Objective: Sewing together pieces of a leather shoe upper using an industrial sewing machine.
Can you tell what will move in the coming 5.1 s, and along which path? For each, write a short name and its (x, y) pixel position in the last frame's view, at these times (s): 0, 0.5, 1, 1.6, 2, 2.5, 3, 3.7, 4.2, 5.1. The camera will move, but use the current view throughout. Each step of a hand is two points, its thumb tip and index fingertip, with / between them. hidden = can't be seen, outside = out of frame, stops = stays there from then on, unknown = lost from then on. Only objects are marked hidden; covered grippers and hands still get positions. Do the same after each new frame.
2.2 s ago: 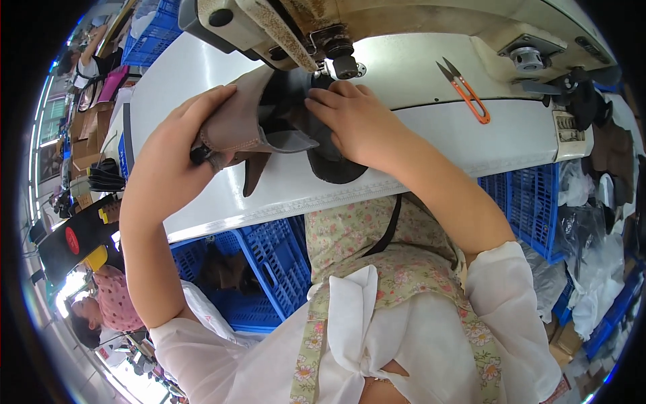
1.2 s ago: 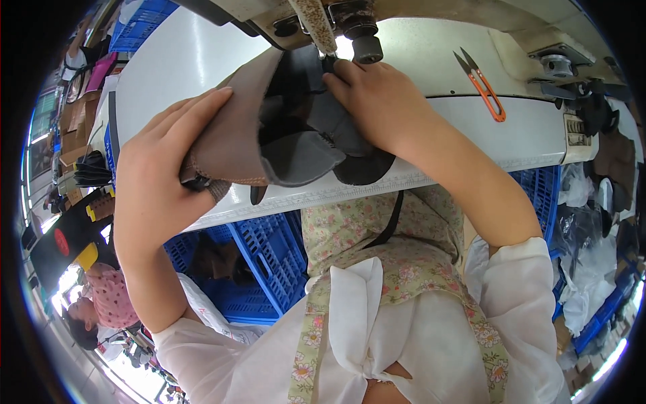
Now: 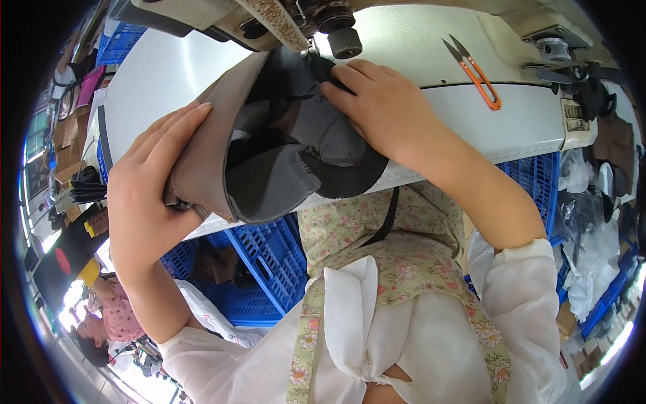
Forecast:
brown leather shoe upper with black lining: (271, 139) (275, 144) (274, 148) (273, 139) (271, 125) (276, 123) (283, 120) (291, 120) (291, 120) (283, 119)
right hand: (350, 108)/(330, 90) (339, 64)/(342, 50) (321, 81)/(316, 72) (336, 80)/(334, 61) (355, 91)/(326, 75) (354, 89)/(334, 75) (357, 81)/(339, 66) (361, 78)/(341, 65) (347, 73)/(326, 63) (362, 78)/(339, 64)

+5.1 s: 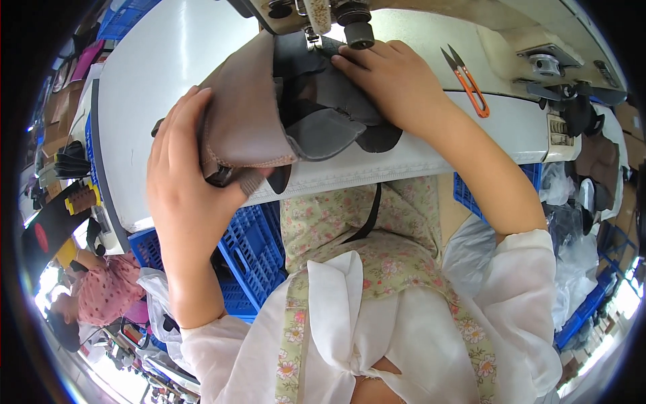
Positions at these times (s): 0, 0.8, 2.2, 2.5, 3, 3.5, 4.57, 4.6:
brown leather shoe upper with black lining: (285, 103) (280, 97) (260, 77) (258, 69) (249, 68) stops
left hand: (261, 159)/(206, 90) (256, 147)/(209, 84) (214, 103)/(193, 48) (206, 95)/(190, 38) (187, 87)/(187, 33) (180, 81)/(190, 23) (181, 82)/(191, 29) (181, 82)/(191, 30)
right hand: (362, 75)/(342, 59) (370, 77)/(343, 56) (349, 79)/(341, 66) (342, 79)/(338, 68) (343, 89)/(331, 65) stops

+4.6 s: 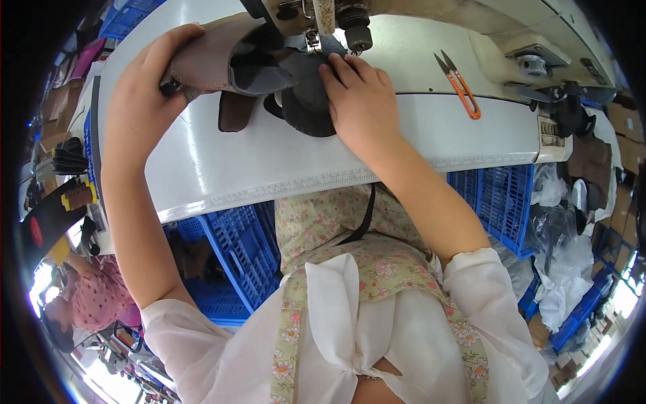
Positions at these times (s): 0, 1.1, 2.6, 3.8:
brown leather shoe upper with black lining: (254, 69) (238, 70) (233, 64) (241, 56)
orange-handled thread snips: (459, 86) (457, 79) (608, 107) (613, 136)
left hand: (185, 78)/(199, 28) (322, 124)/(331, 93) (328, 108)/(331, 77) (340, 103)/(341, 73)
right hand: (336, 92)/(328, 67) (459, 88)/(461, 74) (600, 86)/(594, 85) (609, 113)/(602, 106)

